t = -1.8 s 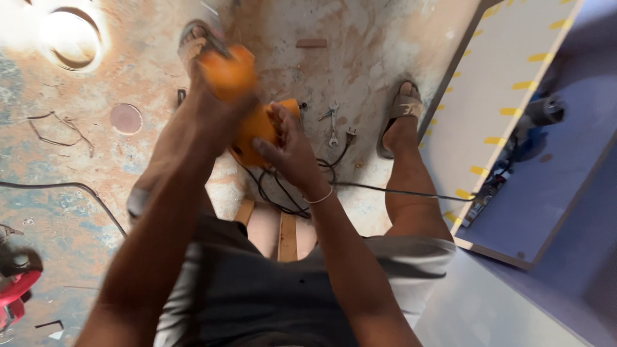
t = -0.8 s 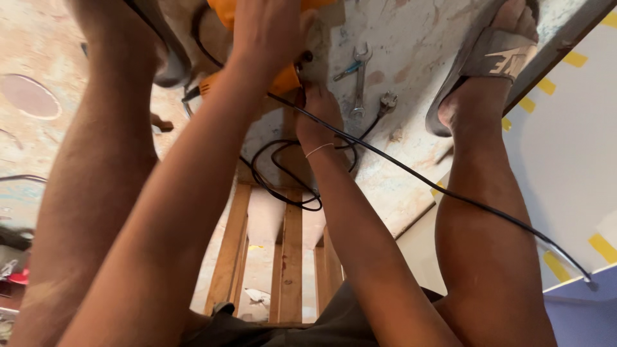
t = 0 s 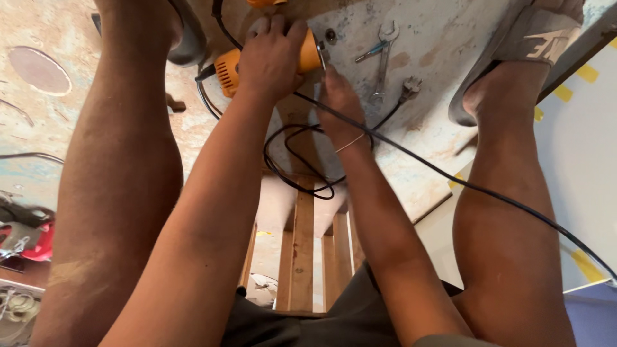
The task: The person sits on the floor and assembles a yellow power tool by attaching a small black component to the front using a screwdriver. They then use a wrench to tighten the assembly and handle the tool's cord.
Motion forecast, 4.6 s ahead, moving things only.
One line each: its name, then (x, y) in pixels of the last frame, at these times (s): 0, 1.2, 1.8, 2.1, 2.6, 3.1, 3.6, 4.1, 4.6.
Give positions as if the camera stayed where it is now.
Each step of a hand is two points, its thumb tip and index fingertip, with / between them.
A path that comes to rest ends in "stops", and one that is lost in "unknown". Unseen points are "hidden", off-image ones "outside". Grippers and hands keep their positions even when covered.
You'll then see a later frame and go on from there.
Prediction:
large orange trimmer motor: (265, 3) (265, 3) (265, 3) (265, 3) (265, 3) (265, 3) outside outside outside
slim orange trimmer motor: (267, 63) (270, 62) (268, 63) (263, 64) (266, 59) (260, 62) (292, 18) stops
small silver wrench: (323, 60) (320, 65) (326, 69) (381, 81) (294, 166) (423, 42) outside outside (368, 12)
left hand: (298, 73)/(300, 25) (300, 72)/(302, 25) (298, 73)/(301, 25) (297, 69)/(299, 25) (300, 68)/(300, 24) (298, 68)/(300, 26) outside outside (371, 8)/outside
right hand: (325, 86)/(326, 68) (327, 84)/(329, 67) (328, 89)/(328, 88) (346, 105)/(345, 109) (297, 170)/(318, 181) (421, 57)/(426, 61) (387, 7)/outside (362, 10)/(370, 3) (374, 22)/(370, 6)

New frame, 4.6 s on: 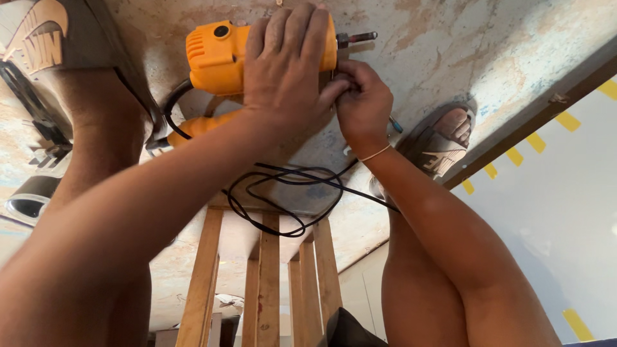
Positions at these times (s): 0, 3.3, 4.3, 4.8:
large orange trimmer motor: (258, 55) hidden (246, 67) (223, 69)
dark straight router bit: (362, 38) hidden (375, 34) (420, 29)
dark hex collet nut: (342, 40) hidden hidden (404, 33)
right hand: (339, 86)/(337, 71) (352, 40)/(349, 39) (364, 51)/(359, 39) (400, 38)/(386, 35)

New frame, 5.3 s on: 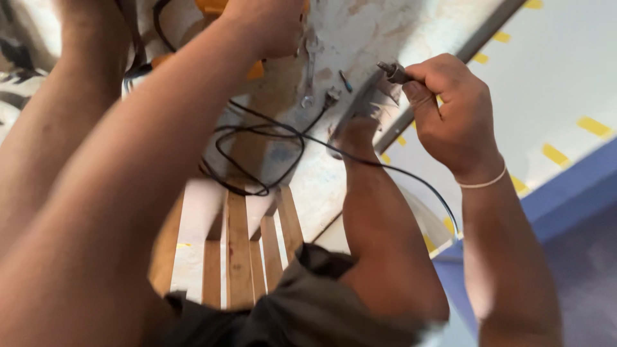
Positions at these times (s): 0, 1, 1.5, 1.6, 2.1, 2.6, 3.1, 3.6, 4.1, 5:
large orange trimmer motor: (220, 8) (383, 115) stops
dark straight router bit: (405, 76) (473, 265) (501, 259) (509, 263) (511, 251) (528, 256) (528, 262) (527, 184) (498, 284) hidden
dark hex collet nut: (394, 72) (440, 260) (473, 254) (483, 256) (482, 244) (499, 258) (499, 262) (476, 235) (474, 208) (499, 257)
small black collet sleeve: (383, 67) (405, 256) (437, 250) (449, 251) (456, 239) (470, 263) hidden hidden hidden hidden
left hand: (303, 29)/(297, 12) (425, 296)/(459, 236) (412, 274)/(491, 236) (419, 271)/(491, 240) (448, 248)/(508, 184) outside/(548, 242) (512, 330)/(534, 251) (461, 221)/(485, 210) (465, 202)/(455, 165) (469, 245)/(484, 195)
right hand: (410, 83)/(409, 81) (501, 276)/(489, 246) (540, 265)/(491, 232) (553, 273)/(497, 236) (545, 281)/(534, 248) (552, 219)/(525, 199) (567, 210)/(528, 211) outside/(592, 176) (516, 237)/(526, 184) (504, 323)/(552, 247)

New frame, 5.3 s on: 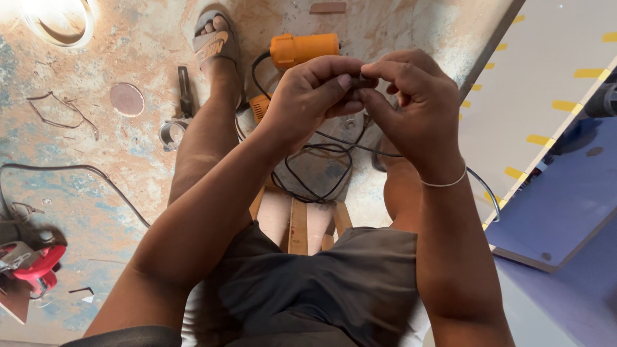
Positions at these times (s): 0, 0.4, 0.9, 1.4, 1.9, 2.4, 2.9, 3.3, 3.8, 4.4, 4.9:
dark straight router bit: hidden hidden hidden hidden hidden hidden hidden hidden hidden (366, 65) (397, 35)
dark hex collet nut: (364, 82) (362, 84) (364, 86) (364, 86) (364, 92) (367, 95) (381, 81) hidden hidden hidden hidden
small black collet sleeve: (354, 83) hidden hidden hidden hidden (360, 98) (359, 84) (344, 83) (340, 57) (343, 67) (349, 58)
left hand: (346, 77)/(362, 67) (347, 74)/(366, 67) (350, 74)/(360, 76) (351, 72)/(358, 76) (355, 78)/(358, 83) (353, 88)/(353, 81) (348, 80)/(349, 74) (333, 71)/(344, 69) (327, 45)/(336, 45) (332, 61)/(339, 60) (339, 52)/(346, 50)
right hand: (361, 91)/(367, 71) (363, 86)/(368, 72) (361, 89)/(368, 79) (359, 89)/(367, 81) (362, 102)/(368, 83) (368, 104)/(365, 88) (376, 89)/(382, 75) (366, 62)/(367, 66) (324, 93)/(318, 82) (362, 67)/(369, 59) (410, 17)/(409, 8)

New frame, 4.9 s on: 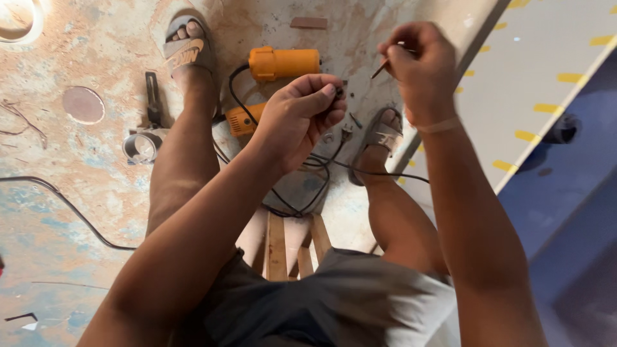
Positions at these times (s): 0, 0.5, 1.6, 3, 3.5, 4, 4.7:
slim orange trimmer motor: (251, 118) (251, 118) (251, 118) (274, 112) (250, 116) (243, 114) (246, 118)
dark straight router bit: (384, 67) (392, 121) (376, 117) (308, 103) (307, 105) hidden hidden
small black collet sleeve: (339, 92) (363, 118) (359, 106) hidden hidden hidden hidden
left hand: (329, 85)/(336, 83) (351, 110)/(360, 110) (350, 97)/(354, 98) (285, 106)/(279, 98) (299, 101)/(301, 90) (299, 96)/(296, 97) (281, 119)/(276, 98)
right hand: (397, 50)/(397, 41) (423, 114)/(438, 116) (375, 115)/(381, 94) (305, 101)/(303, 100) (306, 105)/(304, 103) (315, 111)/(314, 108) (290, 104)/(289, 102)

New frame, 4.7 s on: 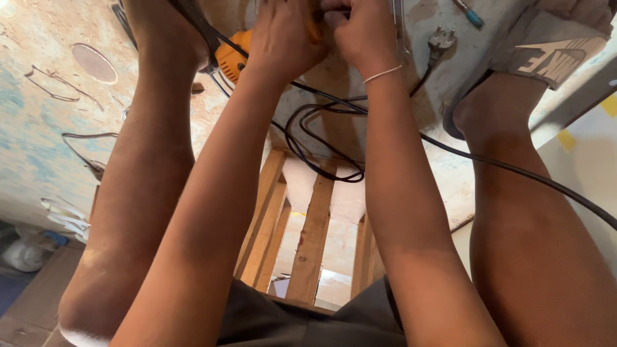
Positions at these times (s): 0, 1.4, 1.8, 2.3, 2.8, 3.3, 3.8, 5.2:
slim orange trimmer motor: (265, 46) outside outside outside outside outside outside outside
left hand: (320, 42)/outside outside outside outside outside outside outside outside
right hand: (331, 10)/(329, 5) outside outside outside outside outside outside outside

